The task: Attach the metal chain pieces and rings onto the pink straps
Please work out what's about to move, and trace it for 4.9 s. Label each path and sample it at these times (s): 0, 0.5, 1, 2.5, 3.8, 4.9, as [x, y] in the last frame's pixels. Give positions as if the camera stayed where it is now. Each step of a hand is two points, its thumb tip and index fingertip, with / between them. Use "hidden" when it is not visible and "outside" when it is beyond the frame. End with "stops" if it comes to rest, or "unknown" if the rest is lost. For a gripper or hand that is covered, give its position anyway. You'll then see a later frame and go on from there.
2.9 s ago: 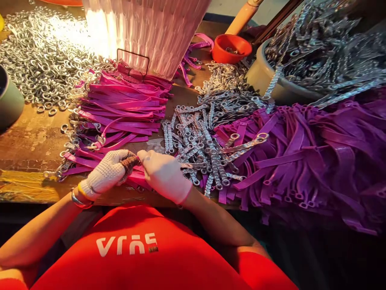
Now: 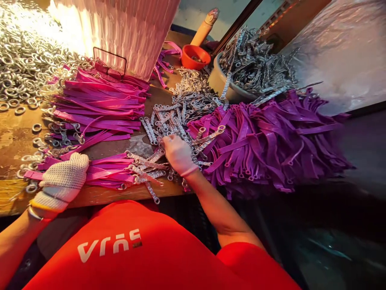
pink strap with metal clasp: hidden hidden hidden hidden [91, 140] [88, 160]
flat silver chain piece: hidden hidden [154, 144] [128, 155] hidden [138, 154]
right hand: [167, 144]/[164, 143] [162, 178]/[162, 176] [164, 144]/[157, 139] [115, 175]/[122, 178] [122, 164]/[119, 162] [132, 170]/[143, 165]

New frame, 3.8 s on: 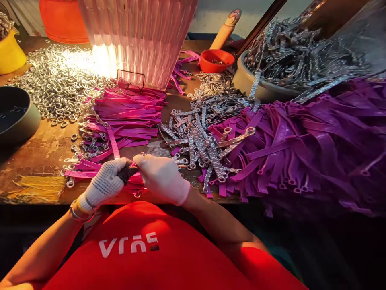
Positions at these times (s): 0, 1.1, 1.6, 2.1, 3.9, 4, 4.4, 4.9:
pink strap with metal clasp: [113, 143] [111, 161] hidden hidden hidden hidden hidden hidden
pink strap with metal clasp: hidden hidden hidden hidden [122, 113] [122, 113] [103, 136] [112, 148]
flat silver chain piece: hidden hidden [164, 132] [149, 153] [171, 152] [171, 152] [168, 155] [164, 161]
left hand: [138, 170]/[133, 177] [88, 160]/[88, 156] [119, 152]/[122, 146] [123, 161]/[122, 149] unknown
right hand: [139, 166]/[137, 164] [149, 172]/[160, 168] [166, 140]/[162, 139] [130, 158]/[132, 151] [153, 156]/[148, 150] [153, 156]/[148, 151] [139, 156]/[132, 151] [137, 167]/[134, 166]

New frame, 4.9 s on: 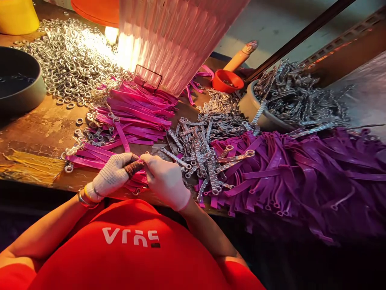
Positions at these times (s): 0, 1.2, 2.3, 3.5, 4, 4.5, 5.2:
pink strap with metal clasp: [123, 139] [121, 155] hidden hidden hidden hidden hidden
flat silver chain piece: [172, 163] [162, 161] hidden hidden hidden hidden hidden
left hand: [143, 163]/[137, 172] [99, 146]/[100, 138] [129, 160]/[129, 151] [134, 157]/[132, 148] [142, 166]/[147, 155] [143, 181]/[152, 170] [145, 172]/[146, 172]
right hand: [144, 163]/[140, 161] [153, 169]/[160, 169] [131, 174]/[128, 174] [143, 164]/[134, 154] [135, 168]/[129, 168] [131, 179]/[129, 169] [137, 182]/[145, 180]

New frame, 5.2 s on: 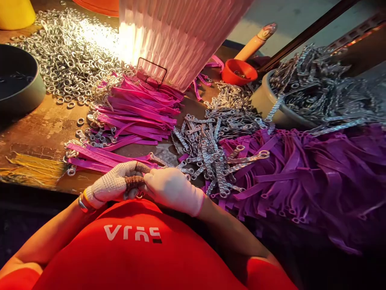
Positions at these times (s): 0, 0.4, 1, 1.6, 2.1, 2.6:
pink strap with metal clasp: hidden hidden [140, 132] [132, 125] [134, 144] [134, 149]
flat silver chain piece: hidden [171, 164] [178, 163] [176, 155] [177, 167] [176, 172]
left hand: [150, 178]/[150, 177] [150, 158]/[148, 148] [154, 151]/[152, 146] [155, 143]/[157, 142] [153, 159]/[140, 172] [147, 179]/[146, 185]
right hand: [141, 186]/[150, 183] [152, 170]/[145, 163] [151, 163]/[152, 173] [173, 158]/[166, 149] [153, 168]/[147, 163] [151, 171]/[146, 165]

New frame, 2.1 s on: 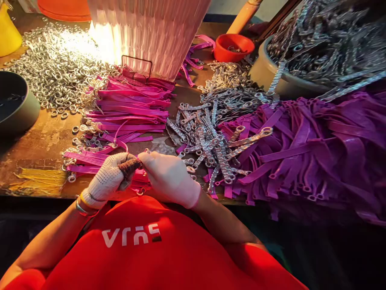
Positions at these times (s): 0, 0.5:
left hand: [141, 157]/[132, 171] [141, 178]/[142, 183]

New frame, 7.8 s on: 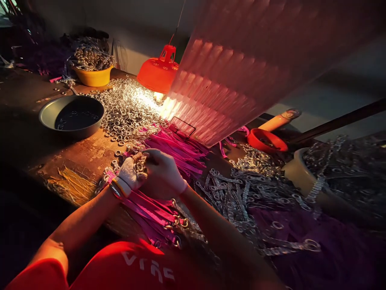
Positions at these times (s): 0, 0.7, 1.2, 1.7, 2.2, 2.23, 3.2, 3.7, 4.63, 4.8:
pink strap with metal clasp: hidden hidden [148, 164] [148, 164] [149, 165] [149, 164] [152, 178] stops
handful of small metal rings: [141, 165] [144, 184] [154, 202] [157, 184] [165, 184] [165, 184] [156, 206] [153, 206] hidden hidden
right hand: [145, 163]/[140, 156] [159, 173]/[157, 163] [164, 196]/[169, 201] [190, 183]/[186, 183] [179, 183]/[178, 186] [179, 183]/[178, 185] [172, 208]/[166, 199] [169, 206]/[165, 205] [164, 207]/[165, 193] [167, 206]/[168, 202]

